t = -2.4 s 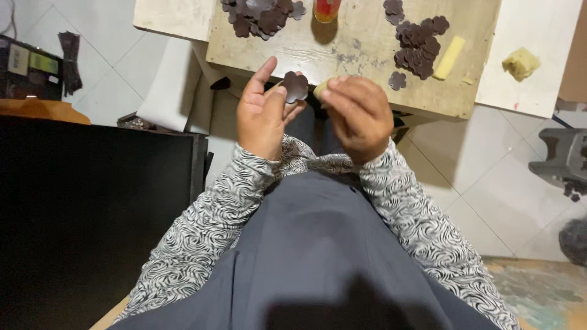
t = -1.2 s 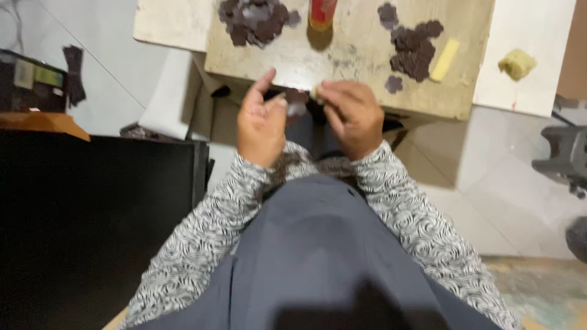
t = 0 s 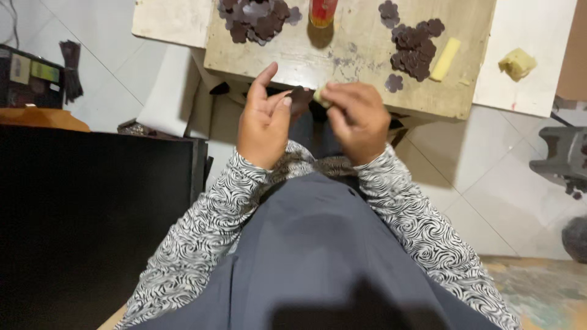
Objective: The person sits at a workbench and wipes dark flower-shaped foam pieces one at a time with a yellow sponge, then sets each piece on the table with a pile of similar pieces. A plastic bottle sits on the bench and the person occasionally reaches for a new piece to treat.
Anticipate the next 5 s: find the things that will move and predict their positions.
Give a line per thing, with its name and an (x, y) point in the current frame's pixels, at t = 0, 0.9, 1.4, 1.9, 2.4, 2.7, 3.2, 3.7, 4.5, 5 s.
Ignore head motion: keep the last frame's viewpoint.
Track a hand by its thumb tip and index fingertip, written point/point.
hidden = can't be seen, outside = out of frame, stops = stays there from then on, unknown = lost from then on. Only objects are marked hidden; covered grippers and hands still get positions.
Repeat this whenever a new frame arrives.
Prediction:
dark brown flower-shaped piece: (299, 99) (297, 101) (296, 103) (296, 101) (295, 100) (295, 99) (286, 96) hidden hidden hidden
small yellow sponge: (321, 95) (299, 94) (304, 95) (297, 100) (302, 100) (305, 100) (333, 111) (344, 121) (329, 84) (316, 83)
left hand: (285, 99)/(271, 64) (302, 110)/(315, 96) (302, 109)/(315, 96) (298, 111)/(316, 104) (293, 98)/(307, 103) (282, 104)/(297, 101) (275, 88)/(284, 93) (300, 24)/(284, 10) (393, 154)/(393, 147) (415, 211)/(430, 202)
right hand: (330, 103)/(325, 87) (316, 111)/(309, 94) (321, 108)/(313, 94) (313, 116)/(303, 102) (307, 118)/(302, 104) (310, 115)/(305, 103) (340, 114)/(337, 102) (346, 117)/(346, 105) (332, 91)/(325, 74) (311, 73)/(302, 60)

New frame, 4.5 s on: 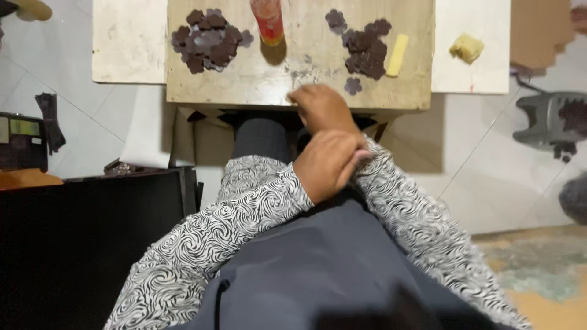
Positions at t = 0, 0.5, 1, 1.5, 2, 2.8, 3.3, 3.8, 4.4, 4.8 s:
dark brown flower-shaped piece: (353, 85) (353, 85) (353, 85) (353, 85) (346, 81) hidden hidden hidden (244, 107) (250, 107)
small yellow sponge: (292, 98) (278, 100) (263, 101) hidden hidden (283, 99) (263, 103) (243, 108) (263, 110) (261, 114)
left hand: (363, 156)/(362, 148) (383, 211)/(393, 201) (360, 171)/(359, 161) (350, 101)/(346, 81) (355, 85)/(344, 78) (283, 103)/(297, 88) (257, 115)/(271, 94) (250, 112)/(263, 90) (246, 110)/(258, 91) (251, 113)/(262, 97)
right hand: (296, 104)/(286, 90) (264, 94)/(251, 84) (275, 110)/(267, 96) (286, 129)/(285, 118) (283, 127)/(284, 109) (308, 113)/(301, 94) (268, 121)/(253, 111) (264, 111)/(248, 98) (272, 123)/(266, 115) (274, 123)/(264, 115)

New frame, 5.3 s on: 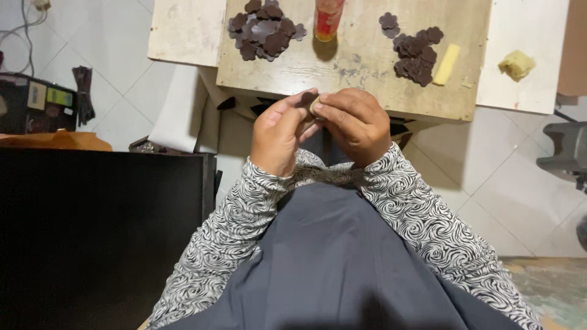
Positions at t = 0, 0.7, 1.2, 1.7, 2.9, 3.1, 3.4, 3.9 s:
dark brown flower-shaped piece: (309, 102) (313, 107) (316, 111) (314, 113) (314, 116) (315, 118) (312, 112) (317, 112)
small yellow sponge: (316, 106) (315, 103) (334, 101) (330, 115) (331, 102) (314, 108) (328, 104) (326, 104)
left hand: (301, 108)/(314, 92) (310, 111)/(321, 97) (304, 113)/(316, 97) (317, 119)/(304, 81) (307, 125)/(321, 105) (301, 113)/(330, 100) (296, 113)/(316, 104) (310, 112)/(329, 99)
right hand: (322, 113)/(321, 103) (328, 109)/(325, 98) (342, 103)/(338, 90) (335, 116)/(329, 109) (336, 106)/(331, 89) (332, 117)/(328, 104) (334, 110)/(332, 99) (334, 112)/(332, 98)

